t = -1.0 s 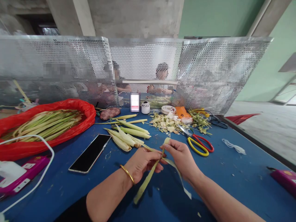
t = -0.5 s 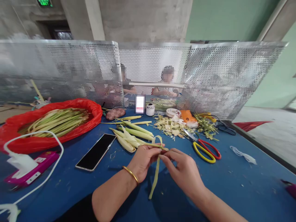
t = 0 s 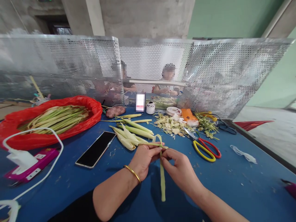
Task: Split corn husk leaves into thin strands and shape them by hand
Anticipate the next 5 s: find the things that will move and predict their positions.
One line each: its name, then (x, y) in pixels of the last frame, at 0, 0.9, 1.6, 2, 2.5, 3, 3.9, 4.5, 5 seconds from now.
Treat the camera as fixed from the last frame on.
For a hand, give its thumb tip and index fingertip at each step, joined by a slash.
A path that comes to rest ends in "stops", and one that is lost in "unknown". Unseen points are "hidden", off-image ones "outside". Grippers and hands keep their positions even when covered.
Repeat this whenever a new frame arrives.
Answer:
woven corn husk strips: (160, 147) (166, 169) (159, 147) (167, 155) (156, 141) (151, 135) (168, 156) (167, 167) (154, 150)
left hand: (166, 149)/(165, 145) (171, 174)/(176, 178) (165, 145)/(164, 145) (173, 153)/(173, 157) (158, 141)/(161, 139) (153, 137)/(154, 134) (171, 156)/(171, 160) (180, 175)/(178, 182) (163, 146)/(163, 149)
right hand: (162, 156)/(164, 166) (165, 156)/(164, 160) (168, 147)/(168, 154) (167, 146)/(172, 154) (163, 153)/(166, 160) (155, 166)/(156, 171) (176, 138)/(177, 142) (165, 152)/(164, 151) (162, 167)/(155, 166)

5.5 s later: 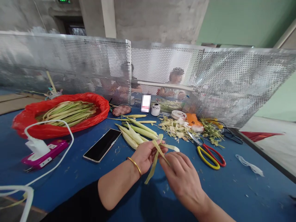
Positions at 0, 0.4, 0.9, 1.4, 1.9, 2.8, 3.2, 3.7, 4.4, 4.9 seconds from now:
woven corn husk strips: (157, 144) (158, 144) (160, 147) (166, 152) (169, 150) (158, 140) (169, 153) (173, 156) (164, 147) (166, 151)
left hand: (160, 141)/(164, 142) (161, 139)/(165, 141) (165, 144)/(167, 146) (172, 150)/(172, 153) (173, 150)/(172, 150) (163, 142)/(161, 142) (173, 157)/(172, 158) (180, 164)/(176, 165) (169, 149)/(163, 149) (167, 154)/(163, 153)
right hand: (166, 165)/(157, 162) (166, 160)/(160, 162) (158, 171)/(152, 169) (171, 149)/(174, 154) (173, 147)/(175, 152) (168, 153)/(165, 148) (174, 150)/(173, 152) (174, 150)/(180, 160) (185, 157)/(179, 153) (183, 146)/(180, 147)

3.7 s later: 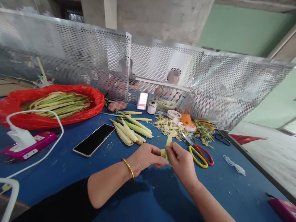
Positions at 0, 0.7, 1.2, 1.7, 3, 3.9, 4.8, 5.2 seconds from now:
woven corn husk strips: (165, 154) (157, 144) (158, 149) (160, 149) (160, 151) (165, 161) (172, 176) (168, 160)
left hand: (170, 162)/(167, 163) (161, 147)/(156, 146) (159, 151)/(155, 151) (160, 152)/(155, 149) (158, 155)/(157, 146) (166, 166)/(166, 164) (171, 184)/(168, 188) (173, 165)/(172, 169)
right hand: (167, 148)/(172, 157) (177, 154)/(171, 150) (175, 144)/(173, 145) (167, 154)/(169, 160) (165, 156)/(167, 161) (164, 149)/(163, 156) (174, 141)/(173, 148) (178, 139)/(177, 140)

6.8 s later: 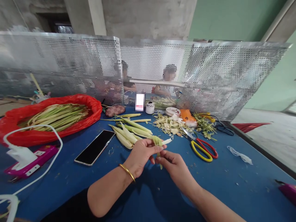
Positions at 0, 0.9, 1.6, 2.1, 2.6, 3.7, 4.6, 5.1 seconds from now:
woven corn husk strips: (158, 144) (158, 145) (161, 149) (171, 172) (172, 174) (169, 172) (161, 142) (160, 143)
left hand: (166, 147)/(165, 147) (165, 148)/(162, 145) (166, 148)/(162, 153) (174, 166)/(169, 176) (176, 169)/(174, 181) (173, 173)/(175, 179) (165, 147)/(167, 141) (165, 145)/(165, 144)
right hand: (155, 156)/(154, 163) (164, 151)/(166, 156) (169, 146)/(169, 149) (166, 148)/(170, 155) (163, 151)/(167, 157) (167, 148)/(166, 144) (162, 153)/(160, 157) (161, 156)/(163, 166)

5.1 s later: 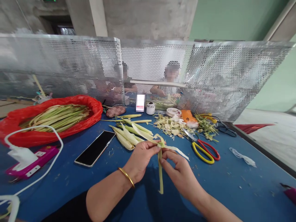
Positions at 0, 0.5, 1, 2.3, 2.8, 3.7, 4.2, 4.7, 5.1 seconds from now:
woven corn husk strips: (161, 145) (159, 147) (160, 150) (167, 159) (169, 163) (169, 173) (170, 170) (167, 158) (168, 161)
left hand: (165, 146)/(165, 145) (165, 151)/(163, 150) (163, 152)/(160, 151) (170, 160)/(167, 165) (172, 162)/(169, 170) (176, 179)/(175, 193) (178, 168)/(175, 181) (169, 152)/(171, 162) (173, 159)/(172, 166)
right hand: (161, 158)/(163, 168) (162, 153)/(165, 161) (164, 156)/(170, 166) (167, 151)/(172, 158) (169, 147)/(167, 145) (164, 158)/(166, 163) (166, 150)/(166, 156) (167, 150)/(168, 157) (165, 150)/(170, 157)

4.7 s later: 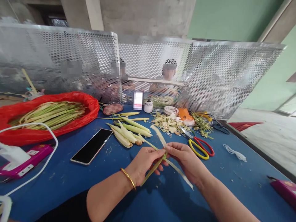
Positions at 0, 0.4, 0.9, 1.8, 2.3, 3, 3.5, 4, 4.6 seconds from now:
woven corn husk strips: (165, 155) (166, 158) (158, 143) (158, 144) (161, 146) (162, 147) (163, 152) (164, 157) (166, 164)
left hand: (167, 149)/(168, 159) (171, 155)/(170, 162) (165, 146)/(162, 141) (162, 145)/(159, 142) (166, 148)/(163, 146) (165, 148)/(165, 151) (168, 151)/(163, 157) (168, 156)/(166, 161) (173, 167)/(170, 174)
right hand: (165, 147)/(166, 154) (163, 147)/(168, 154) (163, 151)/(164, 158) (159, 157)/(163, 168) (162, 151)/(165, 159) (167, 142)/(165, 149) (164, 146)/(167, 148) (172, 140)/(174, 135) (164, 151)/(169, 159)

